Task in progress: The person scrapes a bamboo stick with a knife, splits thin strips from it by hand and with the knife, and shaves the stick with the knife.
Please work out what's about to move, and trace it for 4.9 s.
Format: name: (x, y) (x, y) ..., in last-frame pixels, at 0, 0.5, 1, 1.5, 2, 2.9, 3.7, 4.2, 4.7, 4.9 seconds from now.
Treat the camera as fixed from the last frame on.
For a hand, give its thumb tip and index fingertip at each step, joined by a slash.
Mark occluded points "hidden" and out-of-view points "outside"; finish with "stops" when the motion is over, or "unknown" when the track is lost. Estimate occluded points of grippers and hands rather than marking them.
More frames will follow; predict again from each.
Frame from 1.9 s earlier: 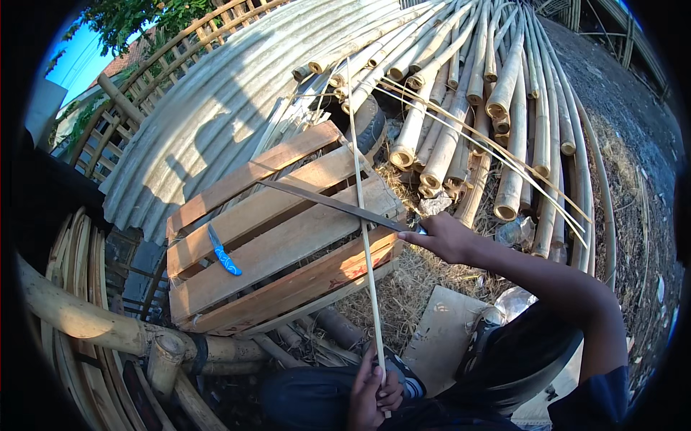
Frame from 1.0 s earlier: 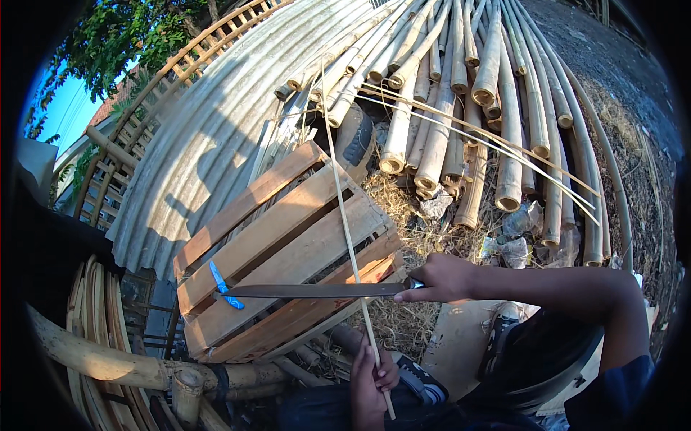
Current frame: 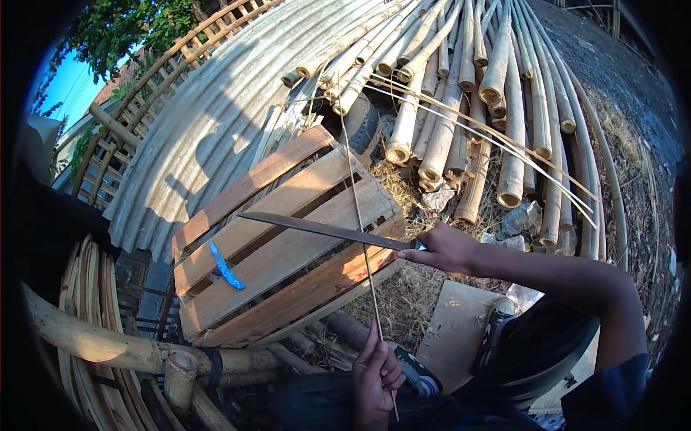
long machete knife: (343, 234) (339, 226) (327, 275) (332, 325) (333, 279) (338, 316) (336, 332) (332, 321) (332, 315) (329, 321)
thin flat bamboo stick: (361, 231) (368, 235) (355, 237) (349, 240) (346, 241) (359, 237) (347, 244) (358, 248) (345, 248) (349, 250)
left hand: (382, 345)/(376, 321) (389, 362)/(385, 342) (379, 357)/(377, 339) (373, 363)/(375, 344) (374, 372)/(374, 353) (391, 362)/(383, 339) (386, 357)/(377, 333) (386, 365)/(383, 343) (371, 351)/(384, 334) (363, 356)/(375, 353)
right hand: (400, 259)/(431, 259) (399, 249)/(430, 256) (388, 289)/(418, 277) (396, 325)/(423, 297) (396, 286)/(424, 273) (405, 315)/(431, 292) (400, 314)/(425, 288) (402, 319)/(431, 291) stops

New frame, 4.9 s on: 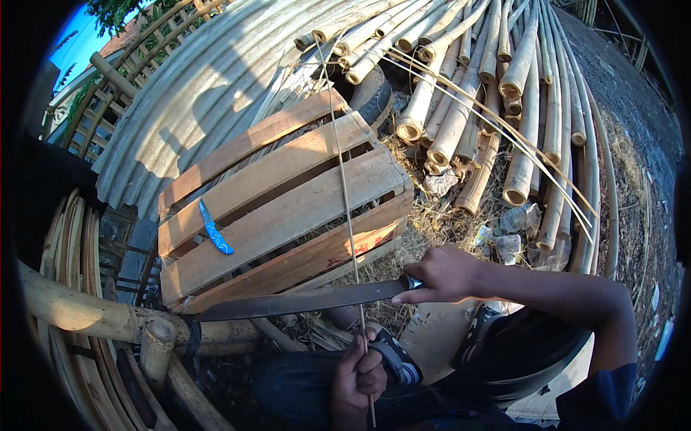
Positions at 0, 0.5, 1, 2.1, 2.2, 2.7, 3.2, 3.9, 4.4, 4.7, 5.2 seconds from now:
long machete knife: (321, 298) (324, 270) (324, 251) (341, 191) (335, 216) (315, 259) (316, 246) (329, 199) (314, 289) (334, 198) (335, 233)
thin flat bamboo stick: (350, 223) (355, 227) (353, 227) (356, 238) (348, 238) (338, 228) (340, 230) (352, 230) (352, 225) (363, 227) (375, 229)
left hand: (353, 338)/(367, 337) (353, 352)/(361, 352) (354, 351)/(355, 344) (370, 361)/(387, 349) (361, 350)/(361, 326) (353, 350)/(349, 324) (358, 359)/(355, 334) (370, 356)/(372, 334) (359, 349)/(361, 317) (377, 356)/(374, 335) (390, 350)/(390, 321)
right hand: (398, 301)/(426, 279) (399, 294)/(425, 267) (389, 270)/(415, 259) (396, 227)/(423, 230) (395, 246)/(424, 248) (380, 279)/(414, 264) (379, 265)/(411, 253) (388, 223)/(428, 231) (386, 292)/(418, 270) (398, 227)/(429, 230) (404, 254)/(439, 248)

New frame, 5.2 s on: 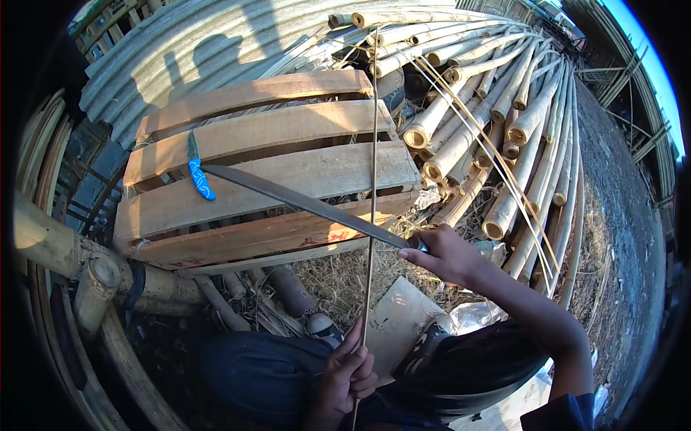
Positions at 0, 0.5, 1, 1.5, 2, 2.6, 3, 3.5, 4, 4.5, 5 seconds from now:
long machete knife: (329, 213) (336, 253) (372, 143) (369, 162) (346, 220) (349, 181) (360, 179) (341, 214) (341, 198) (367, 147) (383, 117)
thin flat bamboo stick: (373, 221) (387, 227) (392, 229) (394, 221) (396, 214) (380, 209) (380, 201) (376, 207) (382, 198) (387, 214) (388, 211)
left hand: (362, 350)/(362, 319) (371, 359)/(377, 328) (387, 375)/(391, 344) (385, 365)/(390, 336) (372, 358)/(381, 334) (362, 353)/(358, 330) (359, 353)/(362, 339) (343, 353)/(346, 339) (360, 353)/(353, 330) (355, 364)/(357, 344) (357, 364)/(356, 343)
right hand: (400, 253)/(427, 257) (411, 270)/(432, 255) (431, 204)/(454, 220) (428, 220)/(447, 235) (418, 235)/(437, 230) (408, 218)/(435, 230) (418, 220)/(441, 232) (404, 240)/(428, 235) (409, 219)/(433, 220) (422, 183)/(444, 195) (424, 164)/(444, 181)

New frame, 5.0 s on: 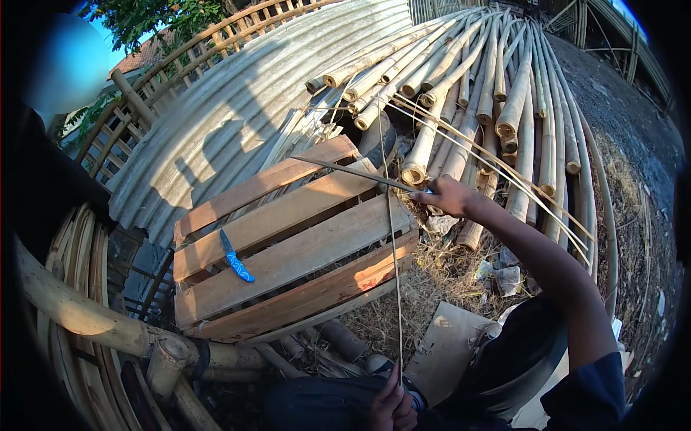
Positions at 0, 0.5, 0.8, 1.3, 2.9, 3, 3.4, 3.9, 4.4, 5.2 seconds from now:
long machete knife: (365, 176) (368, 179) (379, 187) (379, 183) (335, 276) (333, 277) (329, 274) (326, 302) (323, 288) (325, 345)
thin flat bamboo stick: (394, 253) (395, 253) (398, 255) (390, 245) (358, 260) (355, 261) (354, 261) (352, 263) (349, 268) (344, 277)
left hand: (397, 388)/(397, 371) (399, 387)/(396, 369) (405, 382)/(395, 361) (395, 381)/(381, 357) (365, 355)/(372, 331) (367, 355)/(374, 330) (367, 355)/(375, 330) (366, 360)/(372, 338) (363, 375)/(369, 352) (360, 384)/(368, 360)
right hand: (411, 204)/(439, 209) (405, 195)/(436, 202) (419, 207)/(441, 200) (424, 208)/(434, 202) (402, 296)/(410, 281) (399, 296)/(411, 282) (388, 289)/(412, 280) (385, 301)/(421, 292) (382, 300)/(415, 291) (390, 331)/(423, 312)

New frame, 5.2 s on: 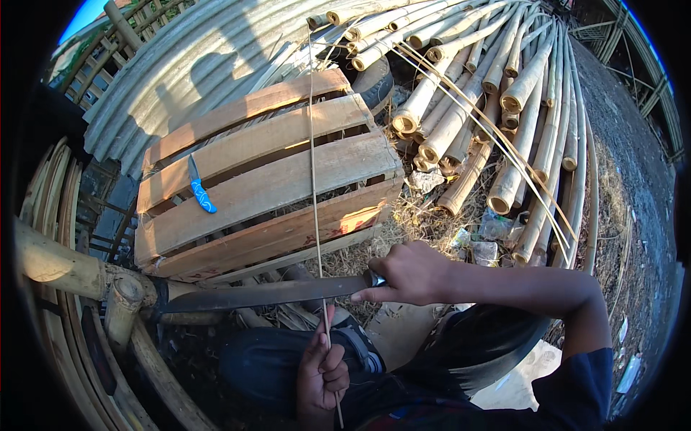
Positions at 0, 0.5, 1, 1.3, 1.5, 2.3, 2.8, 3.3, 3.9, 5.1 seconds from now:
long machete knife: (286, 292) (300, 212) (305, 217) (294, 234) (295, 282) (292, 229) (298, 197) (339, 147) (398, 99) (395, 31)
thin flat bamboo stick: (316, 218) (319, 231) (320, 232) (310, 230) (309, 230) (314, 242) (324, 235) (330, 237) (340, 210) (374, 82)
left hand: (319, 341)/(331, 315) (326, 362)/(334, 334) (328, 363)/(337, 335) (331, 357)/(329, 330) (325, 356)/(332, 328) (335, 364)/(339, 339) (353, 376)/(352, 351) (317, 381)/(328, 357) (345, 357)/(344, 329) (361, 210)/(352, 184)
right hand: (359, 287)/(397, 270) (367, 249)/(402, 244) (373, 243)/(406, 241) (362, 255)/(392, 245) (368, 275)/(399, 256) (360, 245)/(398, 238) (356, 224)/(392, 225) (392, 188)/(430, 202) (433, 133)/(448, 169) (385, 164)/(396, 155)

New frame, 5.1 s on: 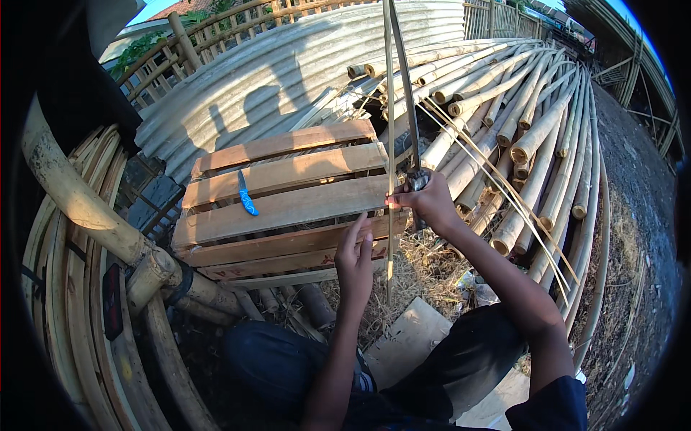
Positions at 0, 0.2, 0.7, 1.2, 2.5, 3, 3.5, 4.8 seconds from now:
long machete knife: (408, 95) (414, 98) (439, 107) (484, 119) (427, 219) (422, 217) (427, 214) (432, 228)
thin flat bamboo stick: (391, 135) (394, 136) (416, 118) (444, 82) (436, 99) (422, 98) (426, 105) (431, 92)
left hand: (372, 234)/(368, 214) (377, 118)/(375, 101) (421, 85)/(415, 73) (440, 112)/(443, 112) (440, 123)/(441, 121) (430, 110)/(426, 127) (429, 111)/(431, 131) (429, 108)/(438, 108)
right hand: (394, 199)/(403, 193) (394, 203)/(408, 197) (414, 201)/(429, 194) (478, 174)/(483, 192) (428, 248)/(416, 269) (421, 243)/(410, 264) (422, 250)/(409, 273) (427, 257)/(415, 277)

